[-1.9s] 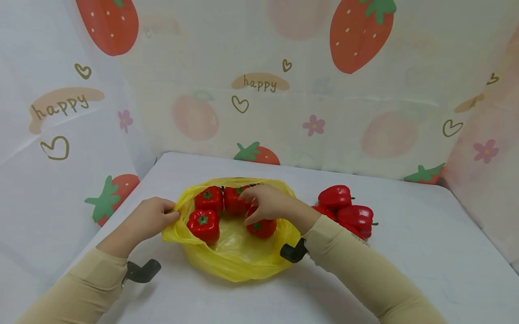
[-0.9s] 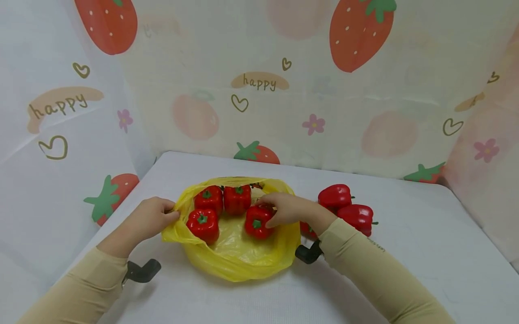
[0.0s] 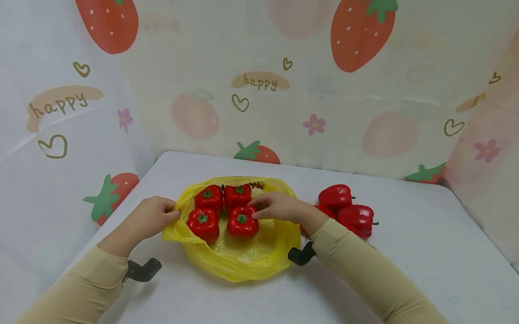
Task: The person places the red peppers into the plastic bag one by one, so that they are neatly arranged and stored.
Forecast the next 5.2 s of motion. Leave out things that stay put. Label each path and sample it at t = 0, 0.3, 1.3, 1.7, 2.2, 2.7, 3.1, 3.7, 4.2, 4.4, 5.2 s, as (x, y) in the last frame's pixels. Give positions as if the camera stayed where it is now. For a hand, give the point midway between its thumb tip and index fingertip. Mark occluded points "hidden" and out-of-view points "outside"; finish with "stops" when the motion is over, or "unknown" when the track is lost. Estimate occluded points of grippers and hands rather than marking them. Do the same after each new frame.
red bell pepper: (242, 222) (238, 231) (239, 236) (239, 233) (238, 223) (231, 220) stops
right hand: (247, 209) (245, 210) (243, 230) (243, 225) (238, 215) (231, 212) (233, 211) (256, 195) (303, 184) (323, 183) (362, 207)

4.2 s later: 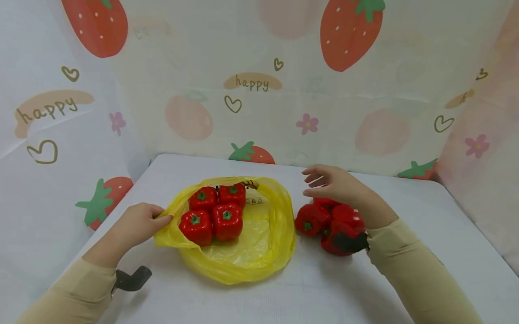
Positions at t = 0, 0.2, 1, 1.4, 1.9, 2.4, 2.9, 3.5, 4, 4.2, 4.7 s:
red bell pepper: (347, 217) (347, 217) (347, 217) (347, 217) (350, 216) (351, 214) (356, 212) (364, 195) (332, 180) (318, 184) (275, 197)
right hand: (297, 183) (317, 182) (356, 204) (351, 211) (347, 215) (348, 213) (353, 208) (360, 191) (332, 179) (317, 180) (276, 192)

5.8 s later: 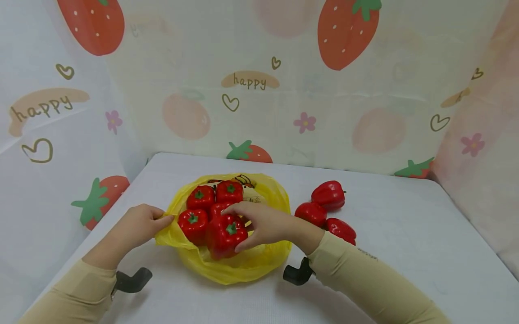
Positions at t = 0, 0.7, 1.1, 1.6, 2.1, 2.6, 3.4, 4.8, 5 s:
red bell pepper: (227, 235) (216, 246) (210, 250) (203, 253) (200, 254) (205, 254) stops
right hand: (228, 228) (217, 239) (212, 245) (210, 243) (210, 245) (219, 235) (271, 194) (322, 220) (322, 223)

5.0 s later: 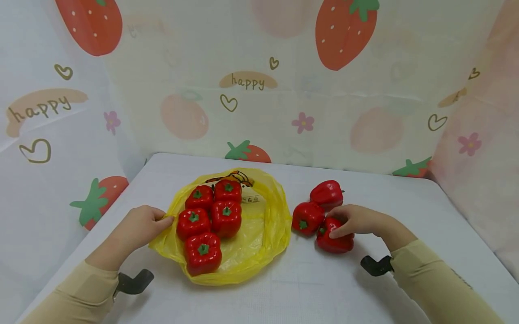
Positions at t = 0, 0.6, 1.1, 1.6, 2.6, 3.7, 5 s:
red bell pepper: (335, 236) (337, 240) (341, 243) (342, 238) (346, 235) (342, 219) (256, 194)
right hand: (320, 223) (320, 225) (324, 236) (328, 230) (336, 226) (332, 216) (254, 193)

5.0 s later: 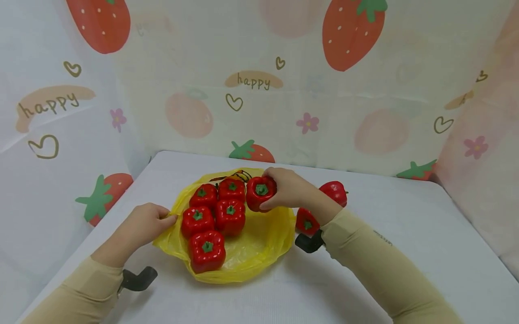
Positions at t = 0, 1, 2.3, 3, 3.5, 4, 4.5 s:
right hand: (258, 192) (252, 194) (257, 198) (262, 189) (279, 180) (298, 196) (304, 211)

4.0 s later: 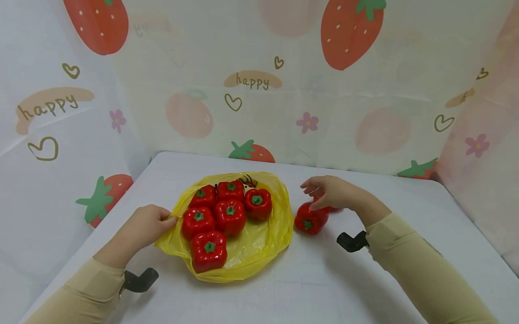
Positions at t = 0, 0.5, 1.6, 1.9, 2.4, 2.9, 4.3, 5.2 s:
red bell pepper: (311, 219) (310, 218) (309, 218) (312, 218) (311, 202) (297, 193) (261, 222) (264, 222)
right hand: (298, 196) (304, 211) (301, 216) (303, 215) (307, 199) (295, 189) (262, 215) (266, 217)

